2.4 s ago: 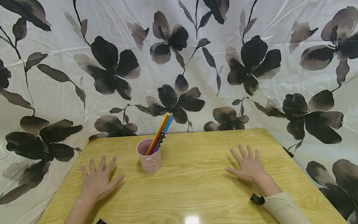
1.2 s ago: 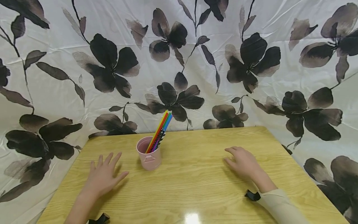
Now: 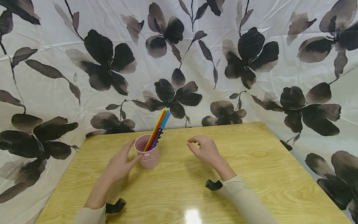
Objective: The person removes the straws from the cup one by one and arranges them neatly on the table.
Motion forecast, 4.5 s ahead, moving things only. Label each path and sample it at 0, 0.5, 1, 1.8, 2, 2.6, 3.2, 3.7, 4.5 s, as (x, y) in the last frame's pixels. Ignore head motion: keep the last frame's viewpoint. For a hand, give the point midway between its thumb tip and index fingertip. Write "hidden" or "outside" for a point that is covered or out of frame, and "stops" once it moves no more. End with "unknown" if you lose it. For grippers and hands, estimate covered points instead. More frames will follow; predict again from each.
blue straw: (159, 134) (159, 134) (159, 134) (160, 133) (159, 132) (168, 116) (183, 108) (183, 123) (175, 147)
left hand: (134, 147) (138, 142) stops
right hand: (182, 142) (170, 132) (164, 124) (159, 124) (159, 124) (169, 103) (180, 88) (177, 99) (168, 124)

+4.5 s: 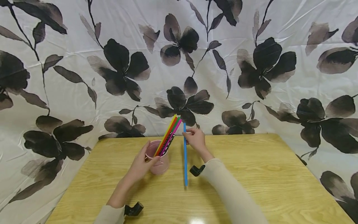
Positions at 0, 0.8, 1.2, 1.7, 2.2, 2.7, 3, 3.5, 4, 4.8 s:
blue straw: (185, 154) (188, 161) stops
right hand: (179, 131) (181, 141) (181, 142) (180, 143) (180, 143) (180, 143) (180, 143) (180, 138) (178, 133) (166, 131)

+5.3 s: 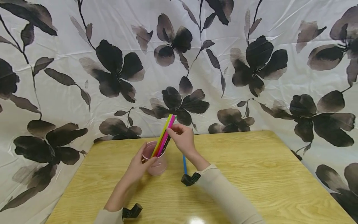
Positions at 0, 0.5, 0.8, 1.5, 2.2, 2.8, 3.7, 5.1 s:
pink straw: (165, 137) (171, 124) (180, 119) (191, 136) (194, 150) (193, 158) (193, 161) (192, 162)
right hand: (163, 128) (171, 113) (180, 104) (185, 113) (185, 128) (185, 138) (185, 143) (184, 144)

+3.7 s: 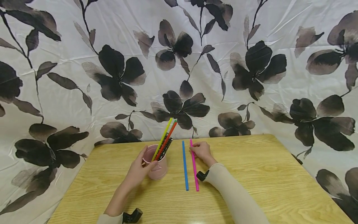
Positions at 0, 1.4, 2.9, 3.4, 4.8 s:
right hand: (186, 147) (184, 147) (184, 140) (175, 134) (165, 134)

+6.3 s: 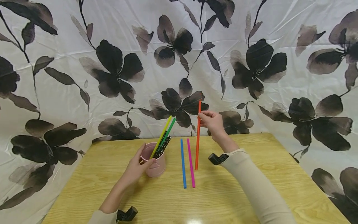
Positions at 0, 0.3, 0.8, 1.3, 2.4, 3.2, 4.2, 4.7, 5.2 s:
orange straw: (198, 135) (202, 142) (200, 151) (198, 158) (198, 162) stops
right hand: (193, 114) (194, 120) (191, 130) (190, 139) (189, 145) (189, 145) (186, 139) (175, 131) (165, 132)

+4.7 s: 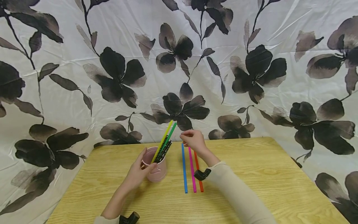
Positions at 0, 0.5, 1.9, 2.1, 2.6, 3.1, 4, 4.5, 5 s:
green straw: (167, 141) (167, 141) (178, 134) (184, 129) (202, 131) (209, 146) (205, 159) (206, 163) (205, 165)
right hand: (176, 135) (166, 136) (180, 125) (187, 121) (202, 116) (205, 125) (196, 140) (196, 145) (196, 147)

